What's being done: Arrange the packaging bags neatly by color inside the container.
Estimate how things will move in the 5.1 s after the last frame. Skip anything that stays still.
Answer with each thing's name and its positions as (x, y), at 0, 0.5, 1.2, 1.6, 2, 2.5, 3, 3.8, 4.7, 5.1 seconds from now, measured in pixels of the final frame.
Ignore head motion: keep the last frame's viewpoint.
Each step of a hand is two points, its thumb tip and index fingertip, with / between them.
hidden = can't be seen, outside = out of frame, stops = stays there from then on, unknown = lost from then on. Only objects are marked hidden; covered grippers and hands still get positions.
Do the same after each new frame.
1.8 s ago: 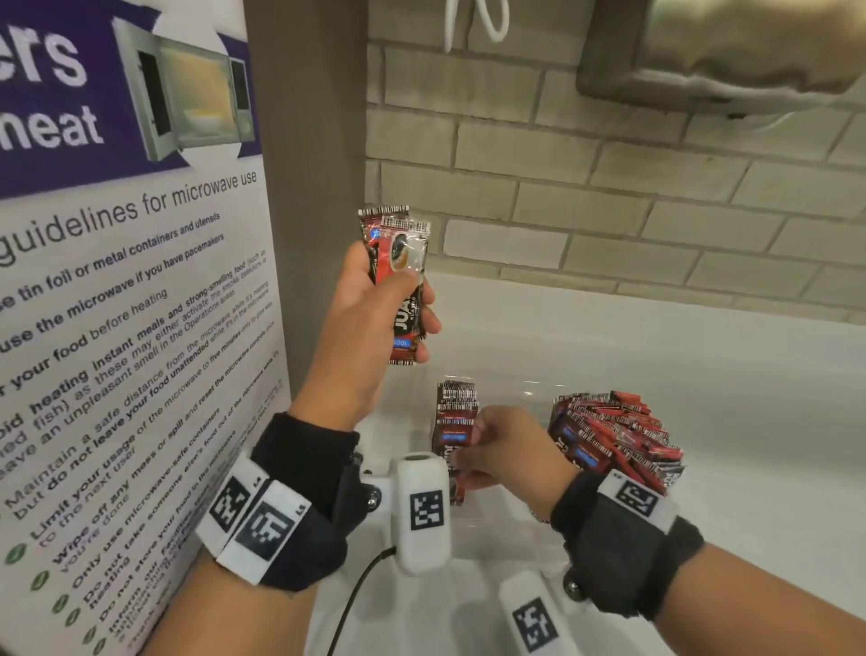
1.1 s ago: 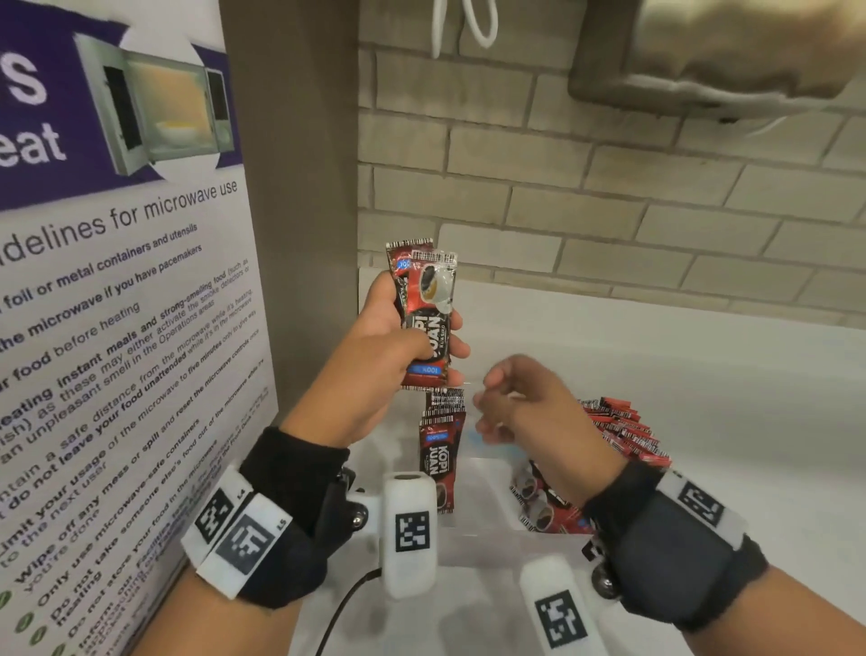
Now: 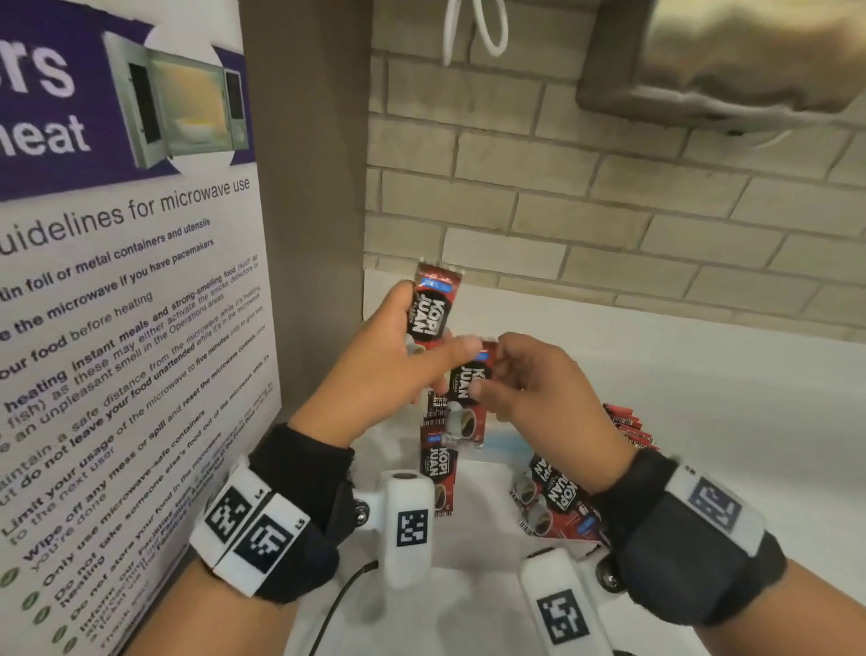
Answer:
red and black coffee sachet: (468, 392) (441, 463) (439, 465) (439, 465) hidden hidden hidden hidden hidden hidden
red and black coffee sachet: (430, 318) (377, 277) (430, 310) (478, 381) (444, 470) (441, 480) (439, 470) stops
neat stack of dark coffee sachets: (436, 410) (436, 410) (436, 410) (436, 410) (436, 410) (446, 419) stops
left hand: (477, 335)/(452, 307) (404, 271)/(399, 269) (442, 335)/(453, 286) (467, 379)/(474, 332) (470, 403)/(475, 341) (439, 443)/(451, 354) (426, 461)/(454, 385) (422, 466)/(426, 369) (417, 468)/(434, 382) (439, 475)/(429, 383)
right hand: (468, 383)/(476, 376) (447, 465)/(465, 458) (486, 341)/(491, 339) (475, 395)/(485, 392) (446, 488)/(461, 473) (432, 516)/(457, 467) (421, 504)/(437, 451) (433, 499)/(445, 461) (432, 479)/(437, 481) (444, 484)/(436, 469)

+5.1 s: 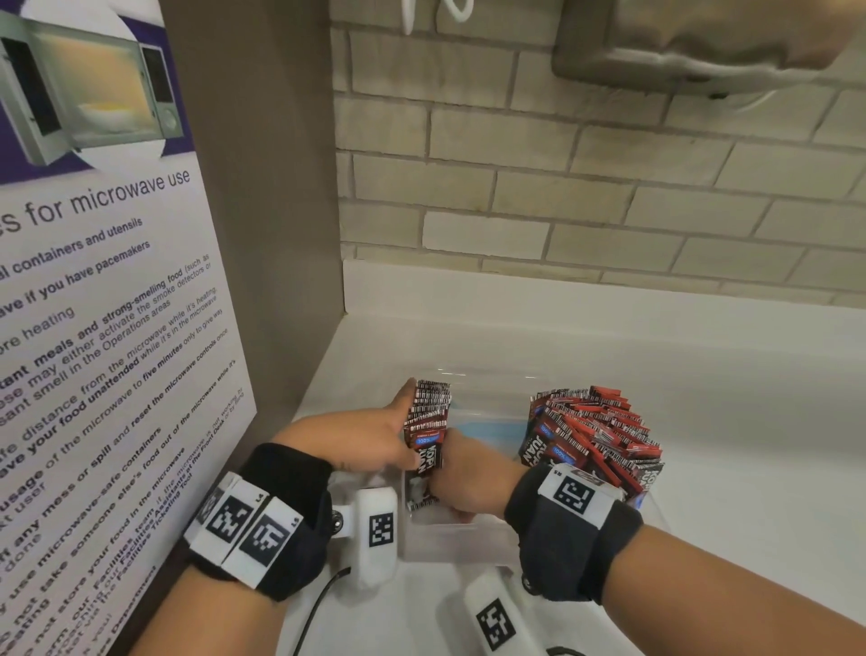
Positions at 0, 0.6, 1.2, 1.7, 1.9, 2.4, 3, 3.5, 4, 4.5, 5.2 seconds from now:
red and black coffee sachet: hidden hidden hidden hidden hidden (536, 472) (547, 490) (522, 438) (460, 430) (466, 483) (570, 352)
red and black coffee sachet: hidden hidden hidden hidden hidden hidden hidden hidden (506, 464) (510, 519) (342, 479)
left hand: (425, 470)/(413, 375) (421, 476)/(422, 398) (367, 468)/(374, 379) (466, 451)/(503, 424) (549, 471)/(533, 411) (561, 504)/(542, 454) (570, 520)/(565, 499) (562, 437)/(556, 409) (525, 423)/(524, 390) (522, 475)/(510, 432) (394, 451)/(378, 454)
right hand: (432, 477)/(425, 462) (432, 466)/(431, 446) (460, 454)/(455, 431) (582, 429)/(549, 411) (629, 420)/(605, 396) (643, 410)/(632, 395) (635, 397)/(635, 385) (663, 363)/(655, 344) (500, 412)/(497, 399) (459, 427)/(468, 418) (571, 325)/(583, 328)

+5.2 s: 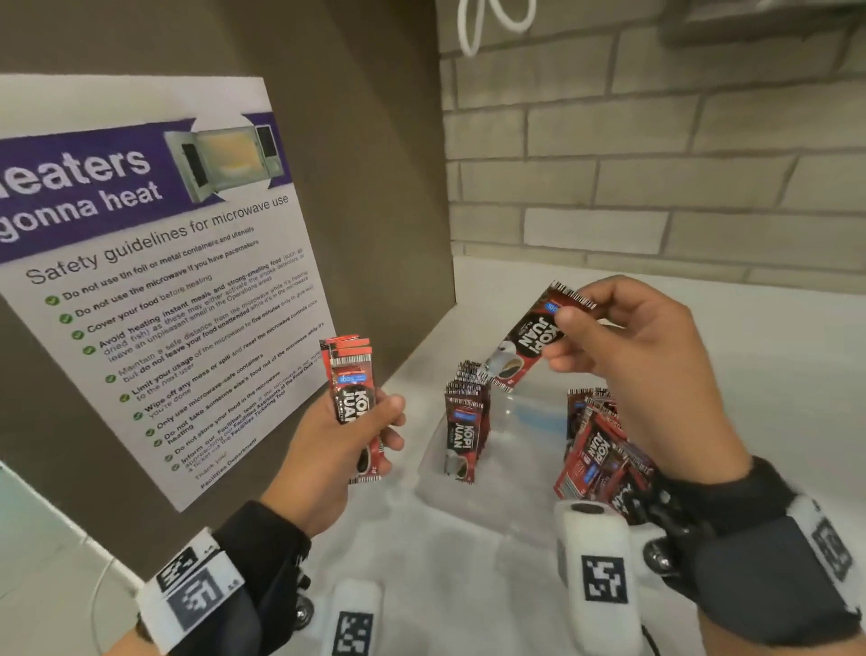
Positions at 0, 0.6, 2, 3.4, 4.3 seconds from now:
red and black coffee sachet: (537, 334) (471, 360) (445, 447) hidden hidden
red and black coffee sachet: (356, 410) (452, 487) (413, 410) (452, 440) (455, 436)
red and black coffee sachet: hidden hidden (382, 372) (359, 407) (366, 416)
left hand: (400, 401)/(388, 401) (497, 533)/(503, 505) (425, 409)/(426, 382) (366, 394)/(372, 388) (373, 403)/(379, 401)
right hand: (558, 311)/(564, 314) (472, 330)/(482, 317) (420, 393)/(431, 361) (448, 460)/(473, 434) (443, 454)/(458, 479)

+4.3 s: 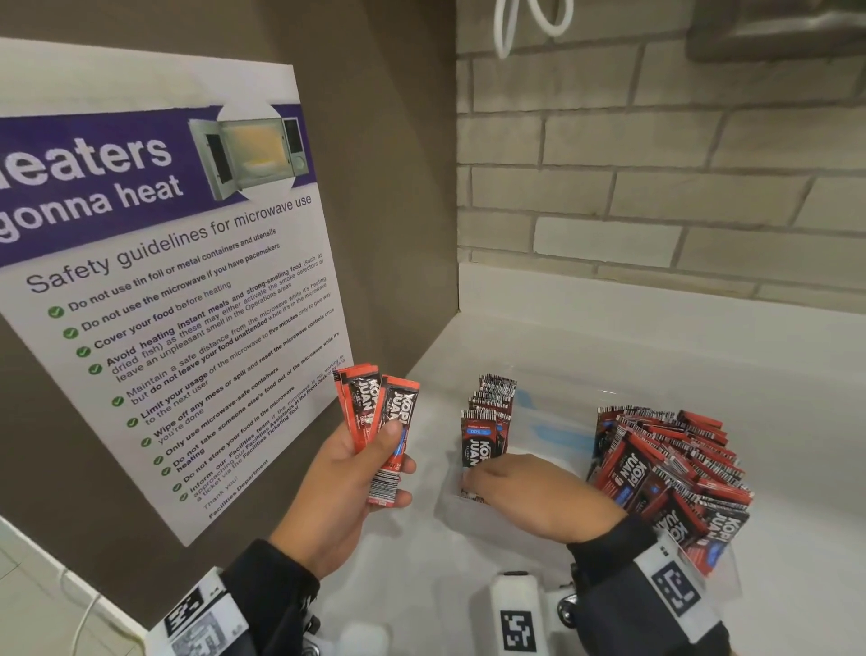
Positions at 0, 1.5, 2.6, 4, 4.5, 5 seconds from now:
red and black coffee sachet: (478, 454) (479, 472) (479, 472) hidden hidden hidden
red and black coffee sachet: (392, 437) (435, 389) (502, 431) (486, 468) stops
red and black coffee sachet: (364, 406) (403, 413) (372, 382) (464, 408) (425, 398) (449, 400)
red and black coffee sachet: hidden hidden hidden (430, 428) (394, 381) (367, 384)
left hand: (400, 423)/(405, 420) (416, 405)/(450, 409) (401, 385)/(408, 385) (446, 466)/(476, 441) (445, 451)/(449, 418) (432, 416)/(421, 402)
right hand: (469, 476)/(483, 501) (455, 421)/(437, 431) (503, 434)/(522, 432) (474, 397)/(492, 404) (476, 407)/(442, 414) (481, 411)/(501, 397)

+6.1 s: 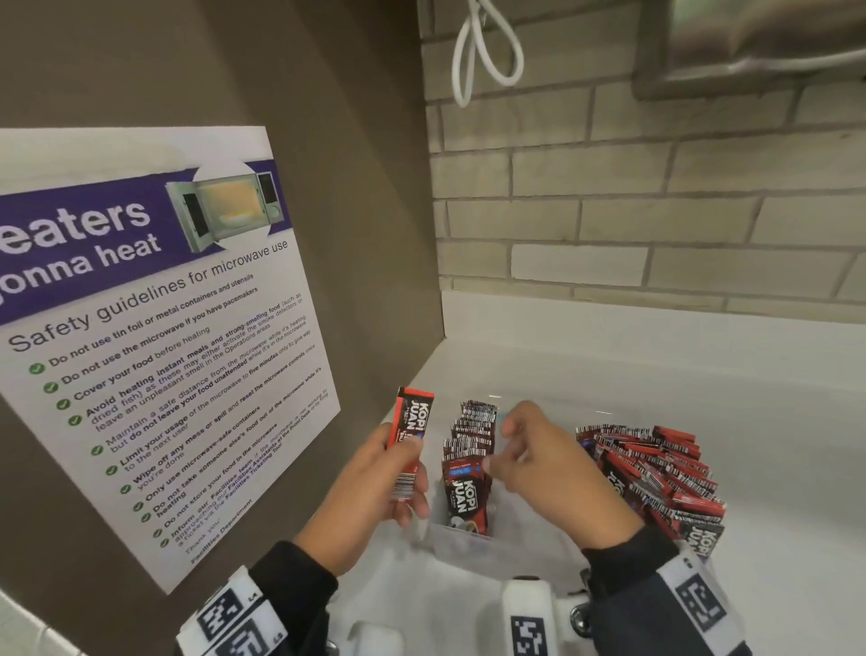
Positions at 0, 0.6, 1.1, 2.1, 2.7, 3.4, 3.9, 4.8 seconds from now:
red and black coffee sachet: (407, 441) (423, 397) (442, 451) (462, 484) (463, 498) (468, 481) (470, 486) (465, 490)
left hand: (418, 436)/(425, 443) (393, 423)/(414, 413) (417, 492)/(451, 455) (456, 465)/(461, 449) (460, 504)/(441, 434) (469, 488)/(471, 421) (451, 504)/(467, 412) (462, 492)/(467, 406)
right hand: (479, 455)/(499, 433) (451, 436)/(422, 430) (478, 400)/(465, 351) (512, 454)/(525, 435) (471, 532)/(491, 490) (449, 514)/(471, 477) (451, 501)/(477, 465) (448, 510)/(476, 471)

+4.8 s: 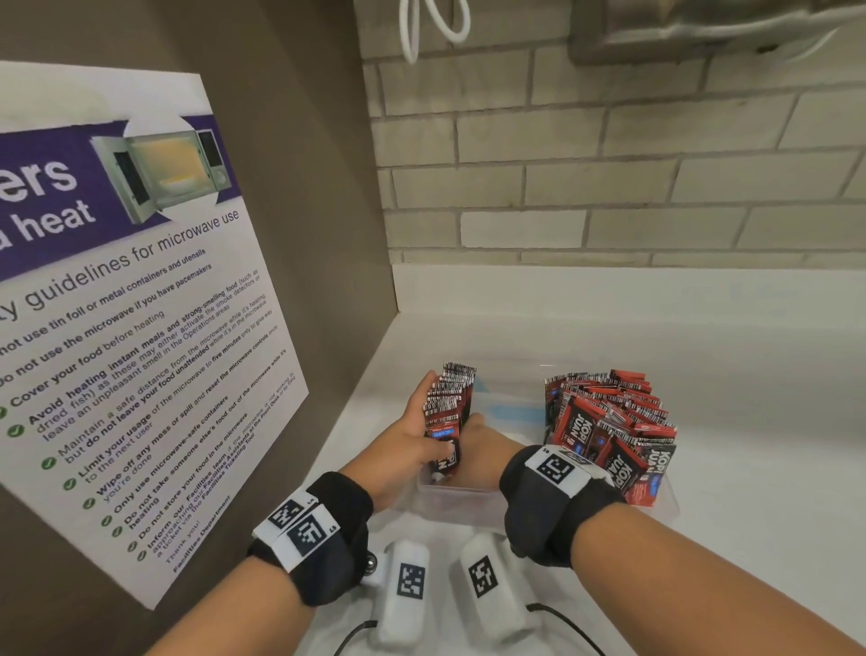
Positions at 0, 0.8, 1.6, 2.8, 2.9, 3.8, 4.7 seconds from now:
left hand: (444, 455)/(439, 373) (442, 472)/(438, 377) (433, 467)/(440, 375) (439, 464)/(435, 379) (439, 467)/(433, 381) (421, 461)/(419, 374) (568, 413)/(589, 354)
right hand: (428, 475)/(449, 435) (438, 471)/(462, 428) (433, 479)/(443, 422) (445, 474)/(454, 436) (436, 483)/(448, 435) (445, 471)/(462, 417) (655, 305)/(647, 290)

